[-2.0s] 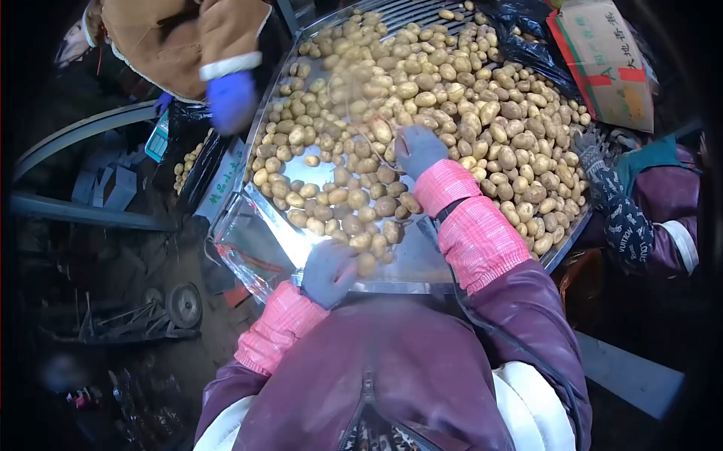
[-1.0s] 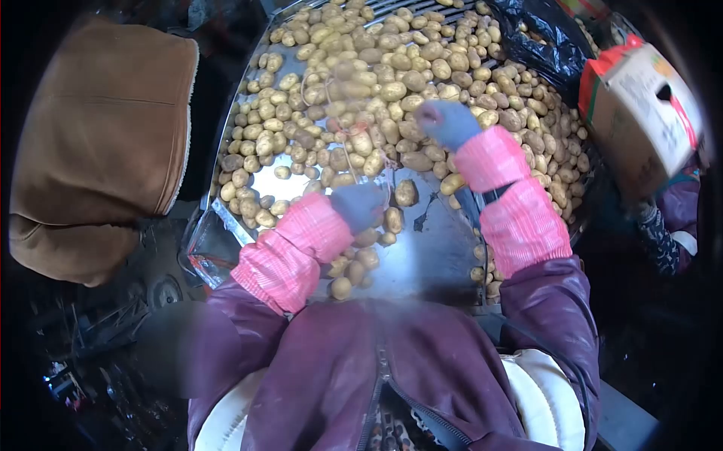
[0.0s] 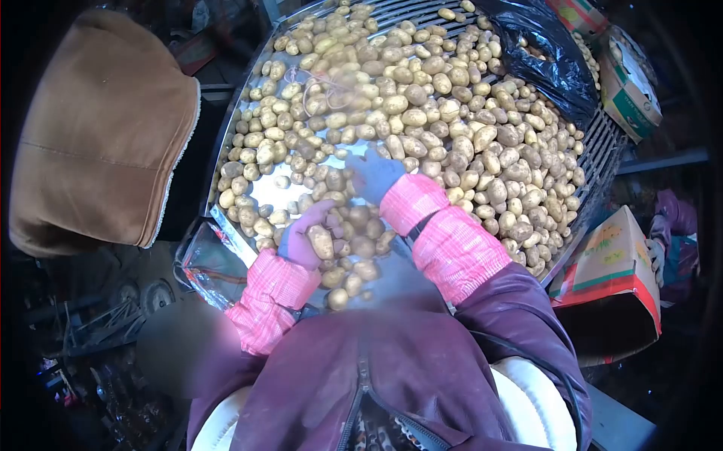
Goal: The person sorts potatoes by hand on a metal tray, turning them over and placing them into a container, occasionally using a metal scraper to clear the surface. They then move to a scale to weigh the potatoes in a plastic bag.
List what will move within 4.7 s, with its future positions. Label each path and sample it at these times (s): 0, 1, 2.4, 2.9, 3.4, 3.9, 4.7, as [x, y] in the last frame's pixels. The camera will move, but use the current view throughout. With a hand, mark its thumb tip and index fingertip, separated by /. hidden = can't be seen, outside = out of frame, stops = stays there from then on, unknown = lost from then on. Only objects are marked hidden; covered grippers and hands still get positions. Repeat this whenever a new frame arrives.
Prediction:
oval yellow potato: hidden [356, 240] [432, 325] [463, 342] [507, 377] [470, 411] hidden
oblong tan potato: [321, 241] [340, 266] hidden hidden hidden hidden hidden
blemished yellow potato: hidden [407, 244] [494, 344] [491, 372] [498, 392] [461, 416] hidden
left hand: [321, 214]/[335, 203] [333, 230]/[364, 222] [435, 291]/[450, 303] [470, 312]/[478, 325] [442, 313]/[446, 294] [432, 320]/[439, 302] [440, 328]/[445, 311]
right hand: [360, 178]/[351, 163] [407, 223]/[394, 221] [499, 347]/[495, 333] [505, 359]/[489, 354] [510, 385]/[508, 367] [481, 404]/[482, 401] [505, 374]/[499, 374]

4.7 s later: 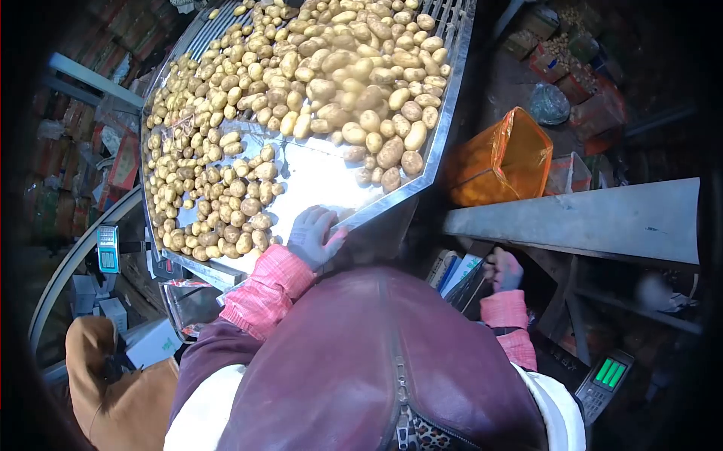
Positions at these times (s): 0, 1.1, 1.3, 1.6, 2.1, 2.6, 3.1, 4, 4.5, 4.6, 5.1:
long yellow potato: [416, 136] [389, 156] [465, 144] hidden hidden hidden hidden hidden hidden hidden hidden
handful of large yellow potatoes: hidden hidden hidden hidden hidden [282, 230] [270, 229] [240, 229] [232, 226] [229, 221] [213, 234]
left hand: [342, 231]/[336, 213] [306, 241]/[304, 232] [305, 240]/[304, 231] [306, 241]/[304, 232] [304, 242]/[301, 231] [271, 203]/[287, 200] [262, 205]/[282, 196] [217, 205]/[247, 201] [210, 203]/[234, 186] [196, 212]/[226, 185] [183, 227]/[206, 227]
right hand: [498, 249]/[492, 253] [379, 147]/[382, 135] [470, 130]/[462, 124] [492, 107]/[486, 107] [383, 156]/[387, 135] [340, 139]/[345, 120] [321, 172]/[314, 151] [294, 151]/[274, 137] [240, 215]/[224, 195] [246, 179]/[246, 166] [297, 209]/[279, 193]

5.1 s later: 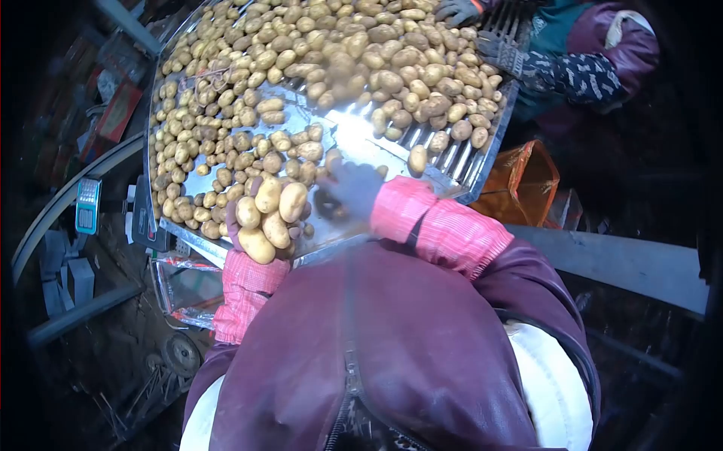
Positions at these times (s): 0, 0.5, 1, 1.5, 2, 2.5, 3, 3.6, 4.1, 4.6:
handful of large yellow potatoes: [269, 218] [274, 219] [275, 218] [270, 219] [289, 234] [447, 288] [493, 331] hidden hidden hidden
left hand: [227, 203]/[261, 207] [235, 202]/[271, 181] [237, 197]/[276, 183] [245, 193]/[261, 209] [262, 205]/[285, 218] [461, 261]/[470, 269] [529, 325]/[516, 332] [373, 261]/[375, 248] [252, 265]/[244, 255] [200, 310]/[187, 315]
right hand: [345, 200]/[326, 178] [435, 140]/[433, 132] [371, 138]/[380, 116] [379, 106]/[377, 79] [363, 146]/[365, 124] [470, 296]/[468, 269] [498, 345]/[500, 337] [449, 252]/[455, 227] [326, 192]/[320, 164] [343, 194]/[336, 172]

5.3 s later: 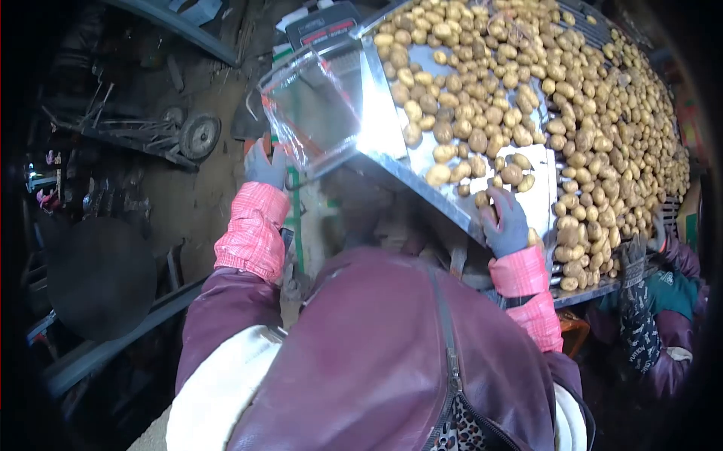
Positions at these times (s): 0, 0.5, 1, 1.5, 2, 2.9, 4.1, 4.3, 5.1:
clear plastic bag with red trim: [314, 113] [324, 110] [341, 105] [344, 103] [327, 81] [325, 103] [333, 98] stops
left hand: [282, 149]/[260, 138] [294, 65]/[284, 67] [329, 46]/[321, 45] [343, 41]/[341, 28] [350, 148]/[353, 123] [356, 171]/[367, 163] [412, 175]/[419, 142] [447, 198]/[462, 170] [447, 172]/[452, 164]
right hand: [485, 210]/[490, 190] [478, 197]/[491, 182] [479, 198]/[490, 183] [483, 197]/[491, 183] [479, 198]/[489, 182] [478, 198]/[486, 187] [492, 166]/[502, 134] [516, 189]/[532, 163] [486, 137]/[487, 117]

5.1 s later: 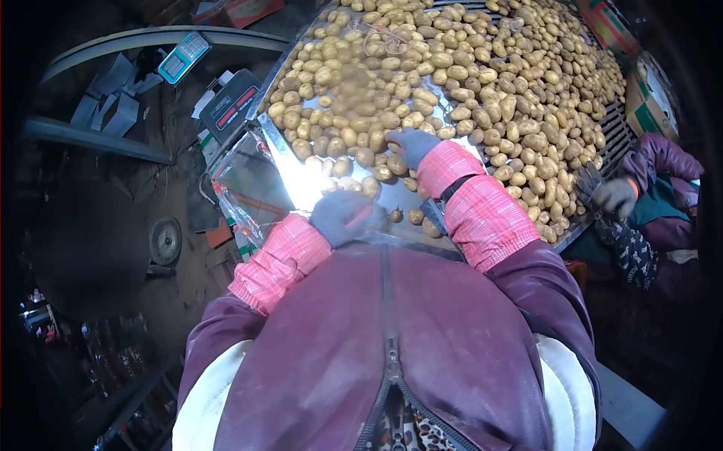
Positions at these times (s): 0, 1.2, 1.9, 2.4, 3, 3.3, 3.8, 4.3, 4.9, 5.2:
handful of brownish potatoes: hidden hidden hidden hidden [362, 224] [358, 230] [329, 212] [344, 205] [335, 189] [340, 194]
left hand: [367, 213]/[370, 204] [372, 223]/[368, 222] [374, 223]/[371, 220] [404, 184]/[412, 168] [370, 196]/[385, 205] [362, 190]/[389, 212] [295, 185]/[339, 180] [319, 170]/[355, 172] [303, 170]/[342, 166] [306, 171]/[339, 169]
right hand: [395, 160]/[391, 140] [473, 283]/[473, 279] [440, 168]/[442, 156] [478, 295]/[479, 292] [436, 223]/[435, 216] [423, 197]/[421, 178] [358, 167]/[355, 152] [369, 157]/[377, 144] [315, 162]/[301, 142] [360, 146]/[350, 120]

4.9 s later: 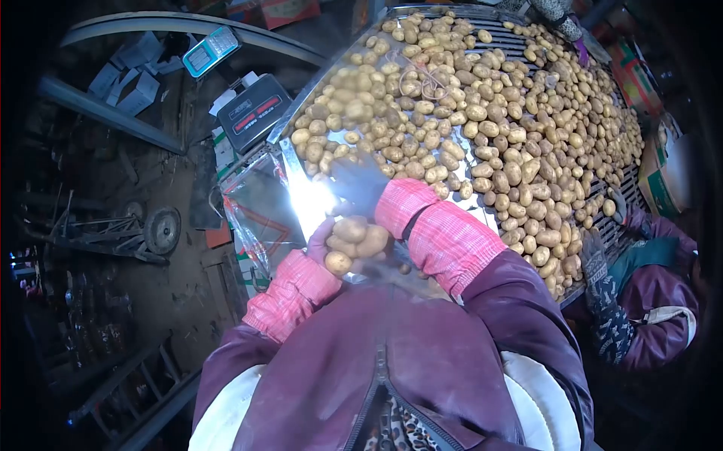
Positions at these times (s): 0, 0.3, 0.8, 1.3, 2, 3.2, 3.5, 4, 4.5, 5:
handful of brownish potatoes: [352, 241] [356, 244] [356, 240] [358, 240] [359, 238] [354, 242] [332, 235] [378, 280] [472, 383] outside
pair of yellow and tan potatoes: hidden hidden hidden hidden hidden [462, 223] [471, 255] [461, 288] [477, 405] [429, 435]
left hand: [323, 216]/[364, 219] [326, 216]/[358, 218] [327, 214]/[362, 216] [329, 212]/[366, 213] [330, 212]/[368, 209] [327, 212]/[366, 213] [298, 210]/[337, 205] [360, 240]/[397, 248] [492, 362]/[479, 380] [481, 439]/[465, 436]
right hand: [335, 204]/[324, 181] [381, 194]/[376, 165] [442, 173]/[447, 150] [457, 203]/[466, 177] [504, 176]/[509, 160] [460, 225]/[463, 207] [460, 249]/[469, 234] [478, 278]/[461, 257] [485, 406]/[491, 390] [436, 442]/[435, 433]

